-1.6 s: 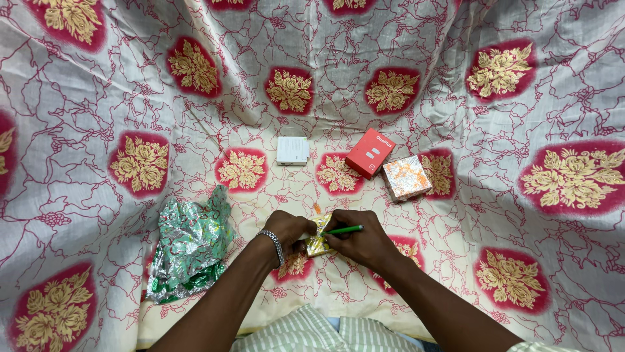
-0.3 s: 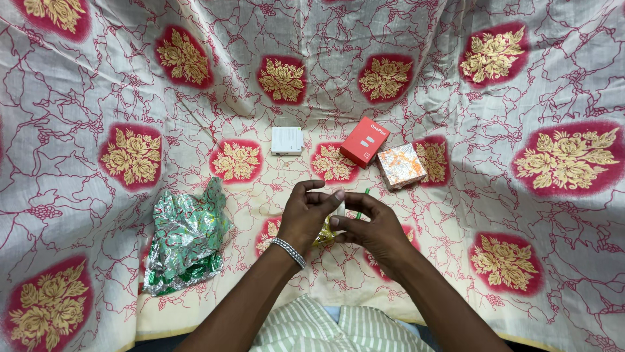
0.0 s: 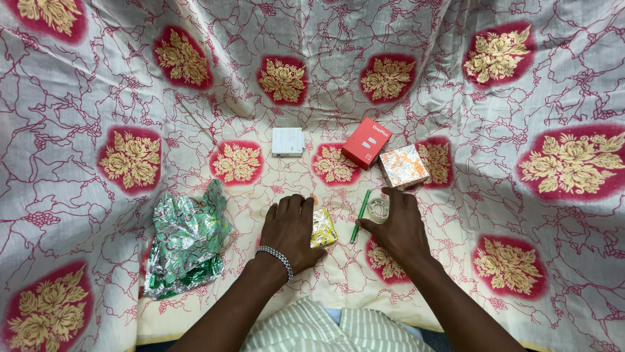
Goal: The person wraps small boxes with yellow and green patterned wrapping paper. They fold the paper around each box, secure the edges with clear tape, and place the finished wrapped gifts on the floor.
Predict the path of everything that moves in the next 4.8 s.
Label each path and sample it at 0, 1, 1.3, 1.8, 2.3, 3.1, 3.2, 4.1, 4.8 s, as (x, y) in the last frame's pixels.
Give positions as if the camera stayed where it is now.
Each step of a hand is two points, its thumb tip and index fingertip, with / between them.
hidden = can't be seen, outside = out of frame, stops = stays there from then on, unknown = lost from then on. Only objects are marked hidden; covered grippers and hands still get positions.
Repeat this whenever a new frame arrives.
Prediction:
yellow heart-patterned wrapped box: (321, 228) (362, 200) (379, 204) (489, 246) (430, 211) (319, 168) (329, 154) (323, 144) (321, 139)
left hand: (322, 249)/(309, 201) (341, 155)/(354, 174) (350, 164)/(358, 163) (408, 184)/(380, 187) (350, 131)/(372, 165) (313, 136)/(297, 124) (319, 144)/(307, 105) (318, 125)/(305, 108) (297, 149)/(284, 111)
right hand: (359, 221)/(386, 186) (385, 160)/(368, 156) (397, 167)/(389, 133) (427, 193)/(404, 158) (441, 128)/(393, 150) (353, 120)/(329, 139) (356, 110)/(332, 110) (348, 135)/(354, 113) (334, 139)/(346, 101)

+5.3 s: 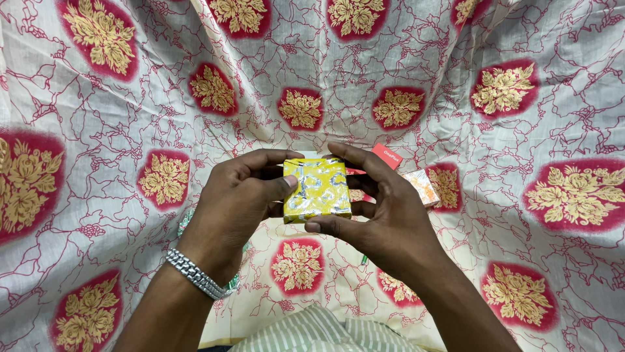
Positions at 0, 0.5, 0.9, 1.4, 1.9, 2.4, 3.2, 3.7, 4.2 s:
yellow heart-patterned wrapped box: (316, 189) (326, 182) (316, 175) (301, 179) (280, 161) (256, 154) (246, 155) (258, 169) (258, 169)
red OnePlus box: (386, 157) (386, 157) (386, 157) (386, 157) (386, 157) (386, 157) (386, 157) (364, 154) (328, 199)
left hand: (294, 177)/(304, 163) (292, 164)/(297, 182) (291, 167)/(287, 166) (277, 174)/(282, 179) (222, 159)/(267, 174) (213, 153)/(239, 167) (246, 147)/(260, 159) (344, 148)/(354, 166) (297, 206)/(325, 231)
right hand: (314, 229)/(333, 152) (340, 185)/(335, 167) (334, 187)/(339, 165) (325, 193)/(326, 178) (303, 179)/(305, 170) (264, 171)/(275, 166) (312, 183)/(319, 177) (360, 186)/(360, 184) (333, 224)/(344, 200)

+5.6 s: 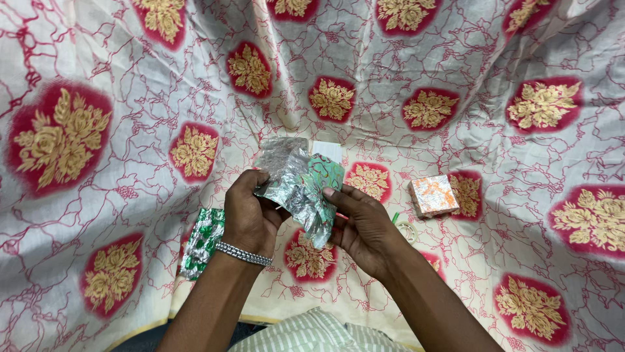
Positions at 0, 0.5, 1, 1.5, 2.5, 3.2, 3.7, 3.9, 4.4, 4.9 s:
light green and silver wrapping sheet: (301, 186) (342, 178) (335, 170) (337, 169) (322, 174) (336, 181) (325, 192) (332, 181) (338, 182) (364, 199)
left hand: (261, 171)/(273, 170) (326, 160)/(331, 156) (330, 159)/(329, 147) (295, 159)/(291, 146) (294, 152)/(296, 139) (325, 156)/(315, 130) (327, 120)/(327, 125) (291, 100)/(285, 82) (319, 140)/(314, 143) (282, 170)/(283, 175)
right hand: (329, 189)/(322, 186) (377, 176)/(417, 130) (374, 193)/(377, 176) (416, 179)/(414, 177) (392, 165)/(419, 135) (349, 160)/(348, 140) (364, 152)/(367, 123) (375, 151)/(378, 132) (385, 162)/(389, 162) (403, 197)/(398, 200)

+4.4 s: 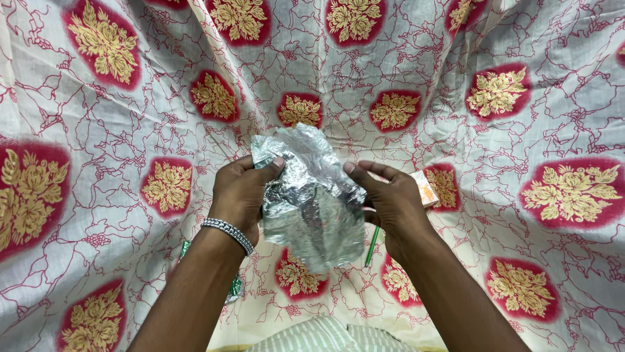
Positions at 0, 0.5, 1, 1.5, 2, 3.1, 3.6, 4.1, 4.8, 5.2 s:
red OnePlus box: (321, 235) (321, 235) (321, 235) (321, 209) (251, 217) (357, 245) (241, 223) (233, 224) (227, 227) (227, 227)
light green and silver wrapping sheet: (311, 196) (340, 208) (403, 201) (396, 208) (326, 218) (325, 208) (325, 208) (326, 214) (329, 199) (324, 207)
left hand: (283, 159)/(280, 162) (256, 192)/(258, 196) (302, 221)/(278, 210) (332, 232)/(287, 198) (274, 229)/(215, 212) (344, 241)/(333, 244) (236, 225)/(238, 235) (252, 232)/(218, 219) (298, 175)/(304, 145) (302, 182)/(301, 148)
right hand: (349, 171)/(355, 170) (375, 201)/(372, 204) (437, 207)/(436, 206) (430, 208)/(429, 208) (352, 209)/(355, 209) (373, 236)/(367, 236) (332, 249)/(330, 245) (335, 282)/(339, 240) (331, 216)/(334, 187) (322, 215)/(328, 187)

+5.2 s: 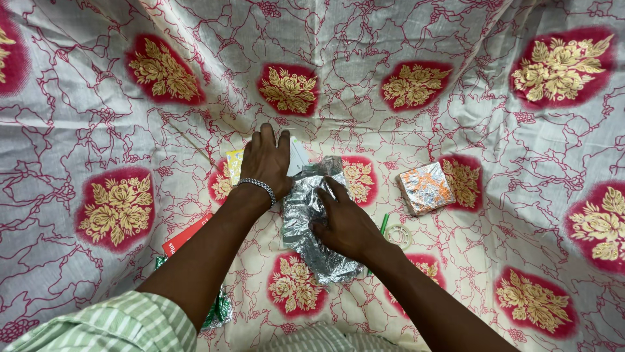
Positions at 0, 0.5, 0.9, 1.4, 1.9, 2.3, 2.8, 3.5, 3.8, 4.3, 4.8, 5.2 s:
light green and silver wrapping sheet: (314, 221) (318, 231) (324, 263) stops
small white box: (296, 156) (289, 158) (333, 192) (337, 231) (346, 267) (358, 271) (349, 251) (341, 287) (342, 307) (330, 291) (325, 261) (326, 262)
left hand: (285, 179)/(283, 133) (286, 155)/(266, 137) (318, 196)/(306, 169) (344, 281)/(313, 265) (364, 342)/(330, 334) outside/(351, 343) (369, 316)/(328, 264) (310, 283)/(306, 273) (322, 309)/(317, 305) (313, 313)/(283, 272) (311, 302)/(315, 275) (315, 313)/(316, 277)
right hand: (312, 227)/(320, 187) (318, 220)/(326, 188) (348, 201)/(351, 166) (347, 279)/(371, 209) (381, 322)/(382, 268) (413, 313)/(401, 275) (423, 281)/(400, 265) outside/(332, 315) outside/(363, 310) (347, 331)/(340, 293) (338, 291)/(330, 269) (338, 312)/(335, 290)

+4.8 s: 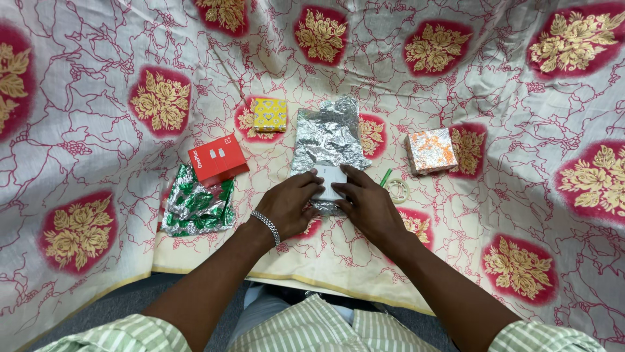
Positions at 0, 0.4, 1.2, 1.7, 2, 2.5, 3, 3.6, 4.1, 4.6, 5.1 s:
light green and silver wrapping sheet: (328, 149) (328, 149) (331, 142) (331, 141) (330, 141) (334, 140) (336, 140) (337, 137) (329, 134) (330, 126) (335, 112)
small white box: (329, 183) (330, 182) (331, 179) (334, 175) (334, 174) (332, 174) (335, 175) (333, 172) (326, 166) (329, 159) (338, 142)
left hand: (312, 211)/(319, 187) (315, 217)/(320, 185) (317, 206)/(320, 192) (321, 191)/(318, 183) (321, 186)/(320, 183) (324, 184)/(323, 159) (320, 178)/(324, 163) (322, 174)/(322, 161) (317, 202)/(328, 181) (321, 184)/(326, 166) (323, 150)/(329, 136)
right hand: (337, 202)/(333, 184) (334, 219)/(335, 201) (341, 204)/(342, 199) (344, 194)/(343, 180) (341, 188)/(346, 184) (343, 191)/(350, 187) (343, 195)/(345, 182) (338, 201)/(343, 186) (338, 195)/(339, 181) (339, 177)/(336, 156) (343, 156)/(344, 138)

